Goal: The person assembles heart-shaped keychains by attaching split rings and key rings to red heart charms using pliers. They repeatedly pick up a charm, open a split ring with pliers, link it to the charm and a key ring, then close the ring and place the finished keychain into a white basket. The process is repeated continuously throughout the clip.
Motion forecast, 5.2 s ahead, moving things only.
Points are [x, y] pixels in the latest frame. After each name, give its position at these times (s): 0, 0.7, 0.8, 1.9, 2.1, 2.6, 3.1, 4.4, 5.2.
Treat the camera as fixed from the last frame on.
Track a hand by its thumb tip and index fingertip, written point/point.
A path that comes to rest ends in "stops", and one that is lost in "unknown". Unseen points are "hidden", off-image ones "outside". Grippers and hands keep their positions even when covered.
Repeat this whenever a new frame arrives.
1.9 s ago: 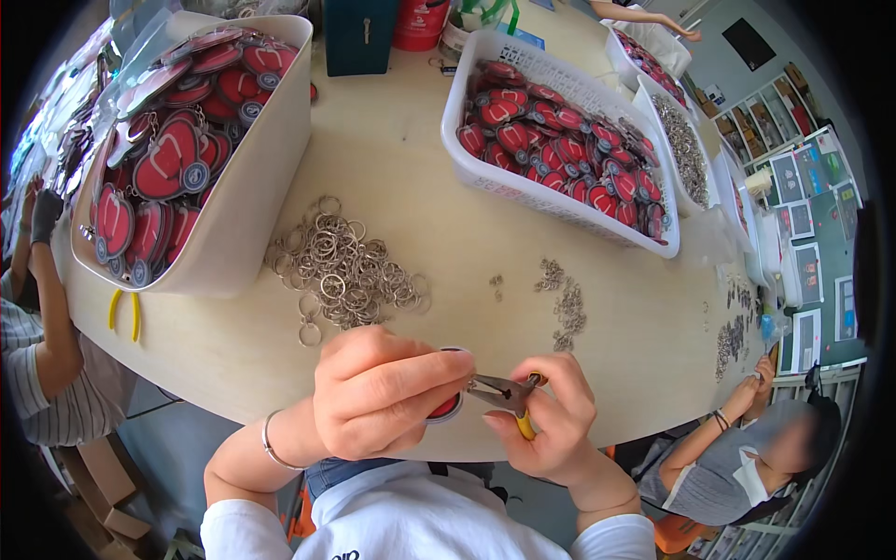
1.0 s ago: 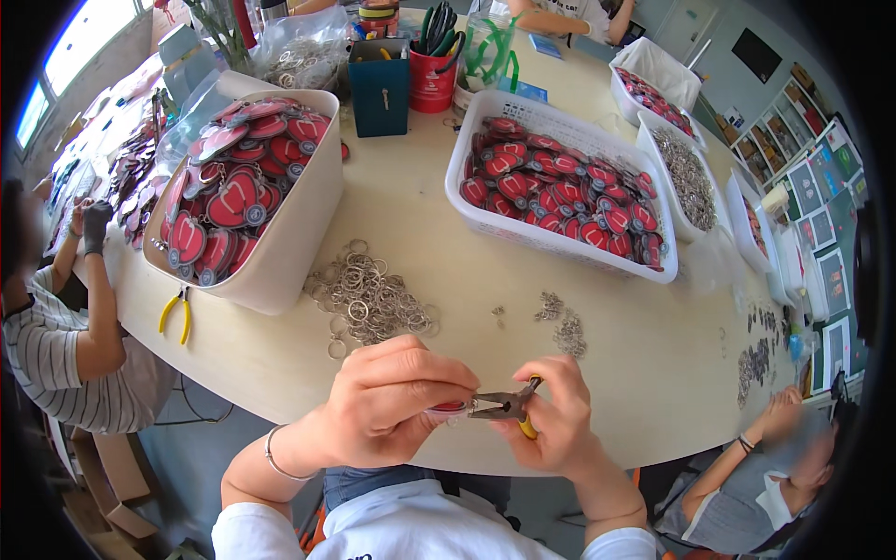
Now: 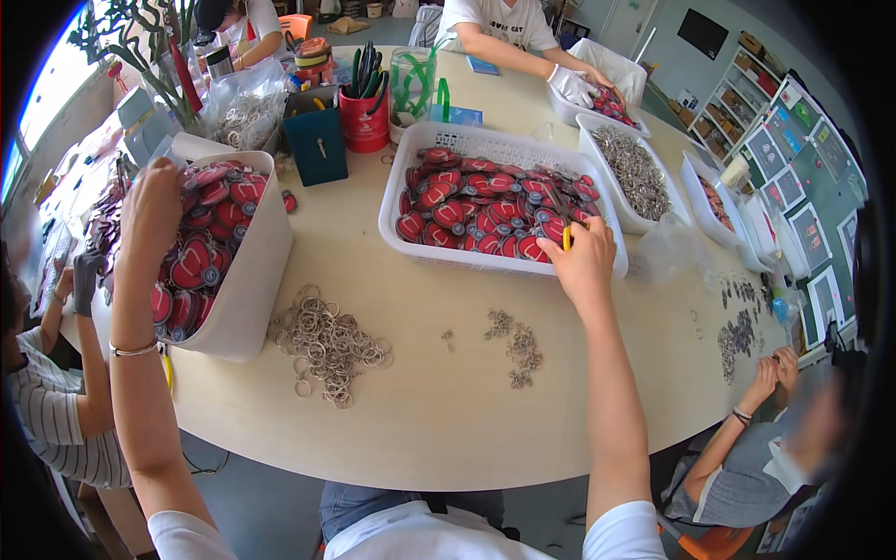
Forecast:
yellow-handled pliers: [567, 237] [435, 433] [451, 433] [477, 308] [480, 309] [448, 338] [447, 346] [447, 342] [451, 357]
red heart charm: hidden [421, 392] [423, 390] [407, 368] [410, 370] [413, 375] [413, 381] [409, 391] [412, 384]
left hand: [177, 174]/[174, 174] [424, 361]/[447, 388] [425, 367]/[443, 386] [419, 362]/[429, 368] [424, 372]/[430, 368] [429, 386]/[422, 377] [435, 388]/[425, 386] [422, 393]/[417, 386] [419, 391]/[415, 381]
right hand: [550, 241]/[567, 236] [441, 405]/[443, 398] [448, 405]/[453, 398] [473, 331]/[476, 323] [468, 334]/[475, 326] [434, 372]/[440, 367] [436, 381]/[442, 375] [428, 378]/[435, 377] [434, 383]/[442, 370]

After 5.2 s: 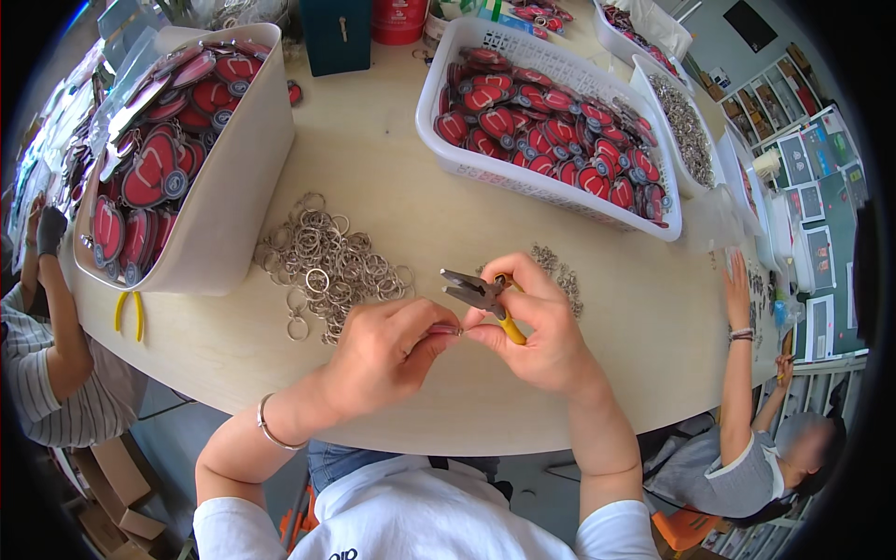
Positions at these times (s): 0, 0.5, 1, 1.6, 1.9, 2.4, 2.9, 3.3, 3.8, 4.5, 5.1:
yellow-handled pliers: [491, 300] [493, 260] [487, 268] [476, 285] [483, 282] [497, 292] [503, 286] [465, 293] [348, 191] [481, 221] [501, 257]
red heart charm: [440, 330] [426, 305] [425, 310] [437, 321] [436, 326] [432, 309] [433, 308] [414, 324] [409, 323] [402, 321] [409, 329]
metal key ring with chain: hidden hidden hidden hidden hidden hidden hidden hidden hidden [443, 268] [439, 311]
small metal split ring: [461, 330] [445, 296] [452, 308] [453, 315] [450, 310] [449, 301] [457, 300] [433, 314] [421, 310] [429, 308] [429, 323]
left hand: [447, 339]/[445, 328] [436, 311]/[429, 293] [444, 322]/[439, 305] [434, 321]/[440, 311] [422, 320]/[434, 306] [431, 316]/[437, 294] [442, 321]/[447, 299] [419, 325]/[421, 312] [404, 324]/[406, 311] [409, 323]/[414, 308] [414, 335]/[414, 318]
right hand: [467, 331]/[480, 316] [454, 296]/[462, 291] [451, 310]/[457, 305] [462, 318]/[472, 306] [462, 315]/[469, 305] [453, 308]/[461, 304] [462, 310]/[472, 303] [442, 316]/[449, 312] [360, 220]/[370, 206] [456, 267]/[471, 252] [454, 300]/[472, 292]

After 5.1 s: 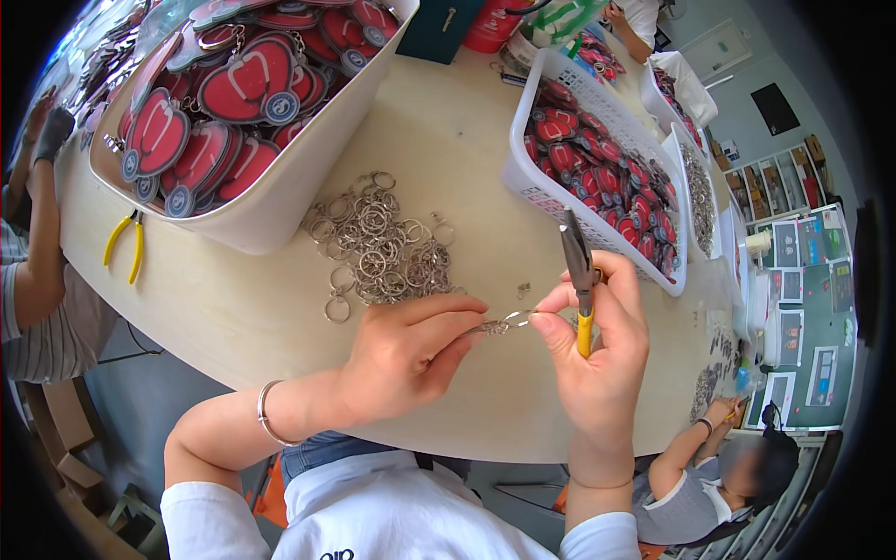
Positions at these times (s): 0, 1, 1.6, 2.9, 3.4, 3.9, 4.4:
yellow-handled pliers: [582, 283] [600, 293] [536, 375] [523, 394] [522, 381] [570, 344] [593, 331]
small metal split ring: [489, 328] [492, 327] [482, 358] [463, 382] [472, 359] hidden hidden
left hand: [468, 336]/[477, 321] [469, 341]/[479, 321] [456, 346]/[479, 336] [448, 358]/[461, 352] [452, 349]/[466, 340] outside [541, 155]/[561, 155]
right hand: [532, 311]/[549, 307] [544, 318]/[563, 313] [503, 408]/[548, 389] [520, 398]/[533, 386] [510, 393]/[533, 389] [548, 353]/[561, 354] [572, 337]/[576, 330]

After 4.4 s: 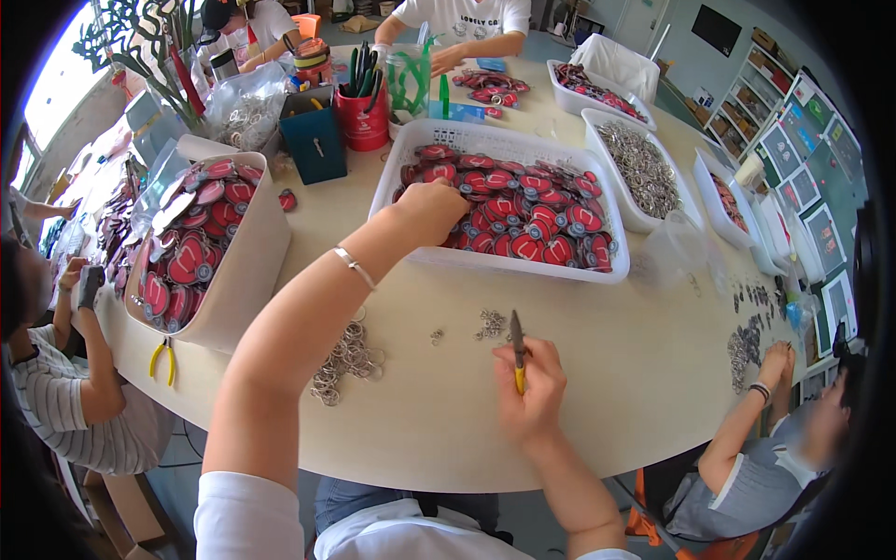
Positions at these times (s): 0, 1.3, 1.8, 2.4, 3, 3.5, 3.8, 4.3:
yellow-handled pliers: [519, 353] [452, 321] [443, 315] [442, 319] [443, 330] [440, 353] [438, 321] [383, 289]
red heart charm: hidden [382, 333] [389, 346] [388, 353] [397, 375] [401, 374] [370, 352] [319, 317]
small metal split ring: hidden hidden [413, 348] [415, 359] [410, 365] [414, 364] [384, 343] [334, 304]
left hand: [440, 216]/[463, 207] [382, 330]/[380, 318] [400, 349]/[400, 338] [405, 358]/[404, 349] [394, 374]/[394, 360] [401, 377]/[400, 358] [370, 352]/[366, 337] [333, 313]/[325, 303]
right hand: [497, 364]/[501, 357] [446, 346]/[457, 338] [413, 355]/[424, 348] [410, 358]/[425, 355] [412, 369]/[422, 363] [421, 364]/[430, 359] [405, 348]/[411, 341] [386, 311]/[392, 303]

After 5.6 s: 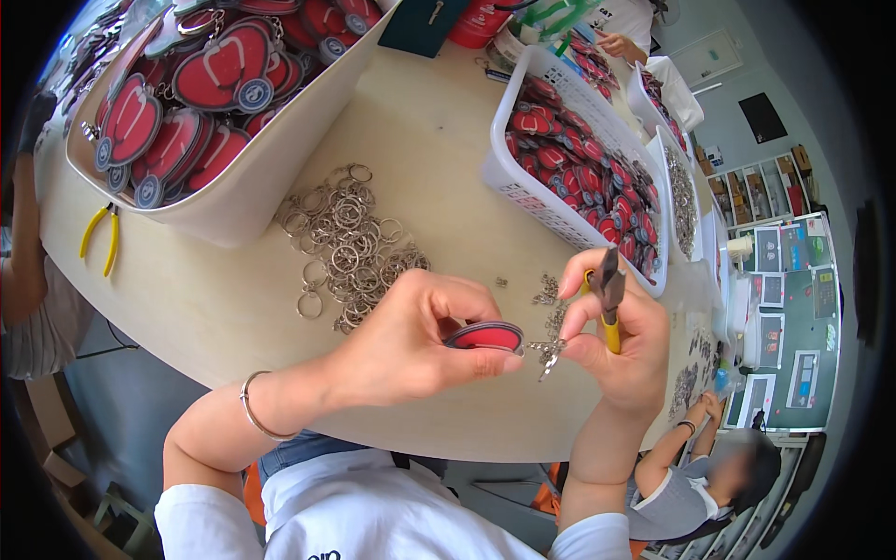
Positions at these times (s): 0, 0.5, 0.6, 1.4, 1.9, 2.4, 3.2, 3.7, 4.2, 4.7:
yellow-handled pliers: [608, 298] [607, 307] [605, 309] [555, 396] [544, 399] [534, 408] [536, 410] [541, 414] [542, 376] [570, 324]
red heart charm: [484, 339] [491, 341] [489, 341] [470, 391] [472, 391] [464, 393] [461, 396] [463, 395] [481, 372] outside
small metal split ring: [531, 346] [533, 354] [531, 354] [506, 382] [490, 389] [482, 398] [484, 400] [486, 398] hidden hidden
left hand: [515, 368]/[498, 361] [514, 378]/[496, 364] [513, 377]/[495, 364] [464, 379]/[500, 367] [469, 388]/[502, 376] [455, 387]/[497, 380] [448, 394]/[493, 385] [447, 388]/[495, 383] [461, 365]/[502, 360] outside
right hand: [555, 364]/[562, 321] [552, 376]/[560, 333] [551, 374]/[561, 335] [524, 410]/[569, 401] [525, 410]/[570, 406] [525, 418]/[564, 415] [540, 415]/[555, 402] [547, 412]/[564, 411] [544, 385]/[561, 382] [551, 330]/[560, 332]

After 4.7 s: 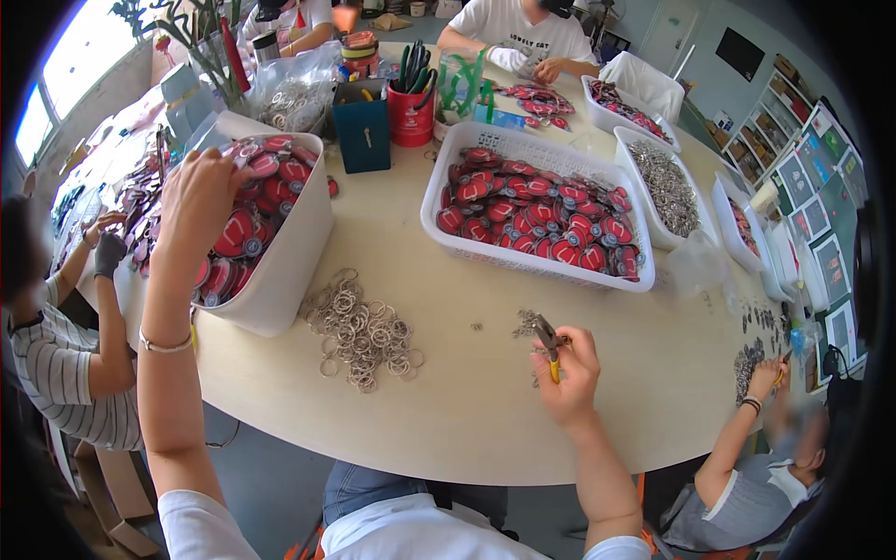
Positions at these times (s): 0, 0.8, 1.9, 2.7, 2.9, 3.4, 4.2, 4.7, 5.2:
yellow-handled pliers: [550, 346] [527, 340] [518, 304] [526, 303] [520, 306] [491, 330] stops
red heart charm: hidden [468, 189] [442, 339] [442, 340] [442, 340] [451, 355] [452, 362] [446, 371] [449, 370]
left hand: [240, 168]/[228, 156] [455, 199]/[452, 184] [451, 352]/[451, 328] [451, 351]/[450, 330] [451, 353]/[450, 329] [459, 362]/[464, 355] [462, 367]/[459, 366] [462, 382]/[456, 368] [464, 384]/[456, 369]
right hand: [531, 355]/[545, 356] [518, 353]/[527, 352] [514, 323]/[522, 317] [519, 327]/[527, 321] [512, 330]/[521, 322] [471, 358]/[490, 349] [473, 364]/[485, 357] [474, 369]/[484, 366] [473, 367]/[479, 367]

